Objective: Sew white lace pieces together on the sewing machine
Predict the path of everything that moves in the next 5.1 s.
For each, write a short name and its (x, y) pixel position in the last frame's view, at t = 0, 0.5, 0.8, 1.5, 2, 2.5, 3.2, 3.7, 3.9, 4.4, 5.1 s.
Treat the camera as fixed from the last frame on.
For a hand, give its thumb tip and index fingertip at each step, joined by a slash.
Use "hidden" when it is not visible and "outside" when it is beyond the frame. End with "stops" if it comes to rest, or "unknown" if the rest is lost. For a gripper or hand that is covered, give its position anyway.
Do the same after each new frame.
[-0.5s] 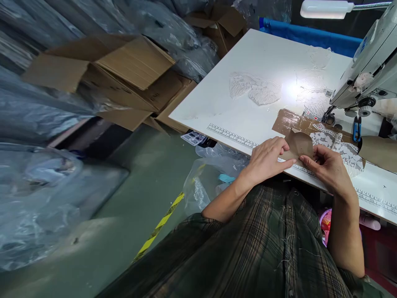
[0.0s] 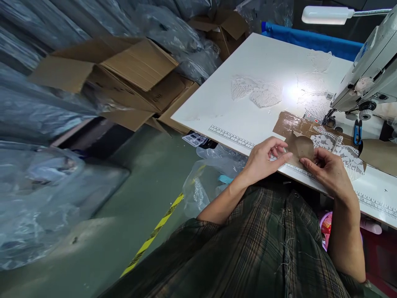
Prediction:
brown paper piece: (300, 148) (296, 147) (296, 148) (330, 128) outside hidden hidden outside outside hidden hidden
white scalloped lace piece: (336, 148) (336, 148) (336, 148) (336, 148) (336, 148) (336, 148) (331, 152) (329, 154) (320, 152) (311, 158) (313, 153)
left hand: (290, 154)/(284, 150) (264, 143)/(264, 153) (268, 144)/(267, 154) (285, 147)/(285, 150) (321, 166)/(324, 168) unknown
right hand: (301, 159)/(308, 164) (301, 159)/(308, 165) (302, 158)/(310, 166) (333, 142)/(325, 150) (391, 173)/(371, 179) unknown

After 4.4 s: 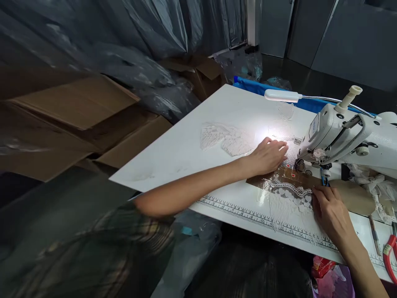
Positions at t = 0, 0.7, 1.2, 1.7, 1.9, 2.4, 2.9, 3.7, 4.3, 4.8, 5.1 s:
white scalloped lace piece: (290, 200) (291, 195) (294, 187) (290, 185) (276, 188) (275, 188) (276, 184) (279, 180) stops
left hand: (284, 155)/(286, 152) (282, 184)/(291, 174) (280, 186)/(287, 181) (287, 177)/(281, 177) (285, 169)/(283, 166) (279, 177)/(279, 161) (284, 172)/(280, 154) (270, 224)/(272, 207) (275, 194)/(271, 198) (276, 201)/(271, 202) (276, 200)/(272, 201)
right hand: (314, 196)/(309, 190) (309, 182)/(301, 174) (307, 179)/(309, 175) (298, 172)/(303, 179) (284, 171)/(284, 177) (292, 182)/(285, 171) (294, 185)/(285, 175) (294, 184)/(286, 174) (296, 181)/(287, 170) (298, 180)/(288, 170) (294, 183)/(285, 174)

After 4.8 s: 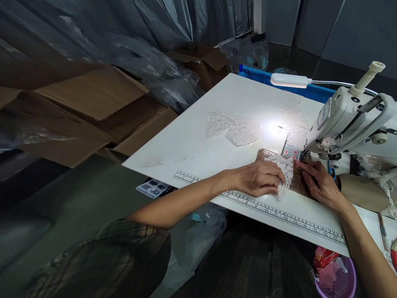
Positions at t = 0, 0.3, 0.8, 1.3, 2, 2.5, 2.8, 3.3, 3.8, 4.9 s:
white scalloped lace piece: (283, 171) (284, 172) (284, 173) (284, 171) (284, 171) (281, 182) (284, 181) (288, 175) (288, 175) (291, 177)
left hand: (280, 191)/(275, 193) (281, 191)/(276, 192) (281, 190)/(278, 190) (280, 191)/(278, 190) (281, 195)/(281, 189) (290, 180)/(288, 168) (294, 177)/(292, 165) (294, 169)/(297, 160) (295, 168)/(298, 160) (293, 171)/(295, 166)
right hand: (303, 172)/(294, 162) (299, 175)/(290, 166) (305, 180)/(291, 172) (301, 186)/(287, 179) (300, 185)/(286, 179) (300, 186)/(286, 178) (300, 184)/(287, 175) (302, 180)/(292, 169) stops

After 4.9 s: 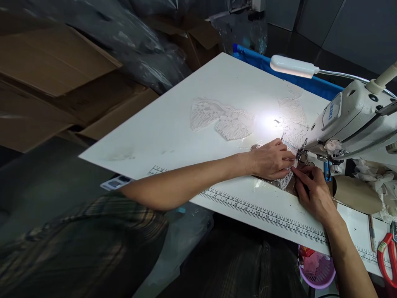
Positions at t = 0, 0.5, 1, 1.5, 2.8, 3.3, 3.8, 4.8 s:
white scalloped lace piece: (286, 177) (287, 172) (290, 168) (286, 161) (292, 165) (293, 167) (292, 164) (291, 150)
left hand: (288, 171)/(290, 166) (292, 167)/(293, 159) (294, 160)/(297, 150) (287, 145)/(291, 137) (291, 171)/(287, 174) (290, 175)/(285, 174) (288, 175)/(281, 175) (285, 181)/(286, 171)
right hand: (298, 179)/(289, 168) (298, 173)/(292, 161) (306, 174)/(301, 160) (308, 174)/(303, 162) (295, 186)/(283, 178) (306, 173)/(295, 163) (303, 175)/(291, 167) (299, 171)/(292, 161)

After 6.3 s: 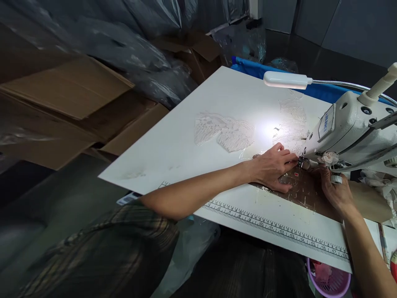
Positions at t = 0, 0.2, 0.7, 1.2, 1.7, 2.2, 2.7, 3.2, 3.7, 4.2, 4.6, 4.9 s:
white scalloped lace piece: (224, 131) (224, 131) (224, 131) (224, 131) (224, 131) (227, 131) (281, 187) (289, 185) (294, 184) (281, 184) (278, 179) (275, 179)
left hand: (291, 187)/(295, 167) (292, 186)/(297, 166) (294, 183)/(306, 153) (301, 140)/(305, 138) (273, 136)/(270, 126) (238, 131)/(233, 139) (282, 176)/(275, 175) (281, 172)/(284, 155) (282, 190)/(291, 182) (283, 176)/(285, 160) (280, 170)/(279, 152) (281, 166)/(277, 152)
right hand: (320, 166)/(312, 172) (319, 167)/(309, 173) (308, 175)/(307, 174) (306, 178)/(305, 177) (306, 179)/(304, 178) (307, 179)/(307, 178) (281, 211)/(291, 216) (298, 192)/(300, 193) (306, 178)/(310, 178) (303, 176)/(298, 172) (299, 181)/(292, 167) (299, 183)/(289, 170)

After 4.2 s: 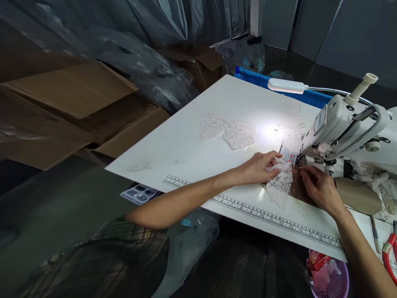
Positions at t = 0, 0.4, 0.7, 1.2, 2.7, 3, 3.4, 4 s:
white scalloped lace piece: (279, 181) (276, 178) (274, 177) (275, 179) (275, 179) (275, 189) (276, 186) (281, 181)
left hand: (281, 171)/(283, 158) (279, 166)/(277, 151) (279, 162)/(276, 151) (279, 169)/(275, 155) (273, 166)/(275, 154) (285, 173)/(283, 175) (285, 176)/(288, 170) (289, 171)/(296, 166)
right hand: (300, 171)/(295, 169) (296, 177)/(290, 165) (297, 178)/(287, 167) (298, 179)/(290, 167) (295, 188)/(284, 180) (294, 188)/(284, 179) (294, 187)/(285, 177) (296, 183)/(289, 172)

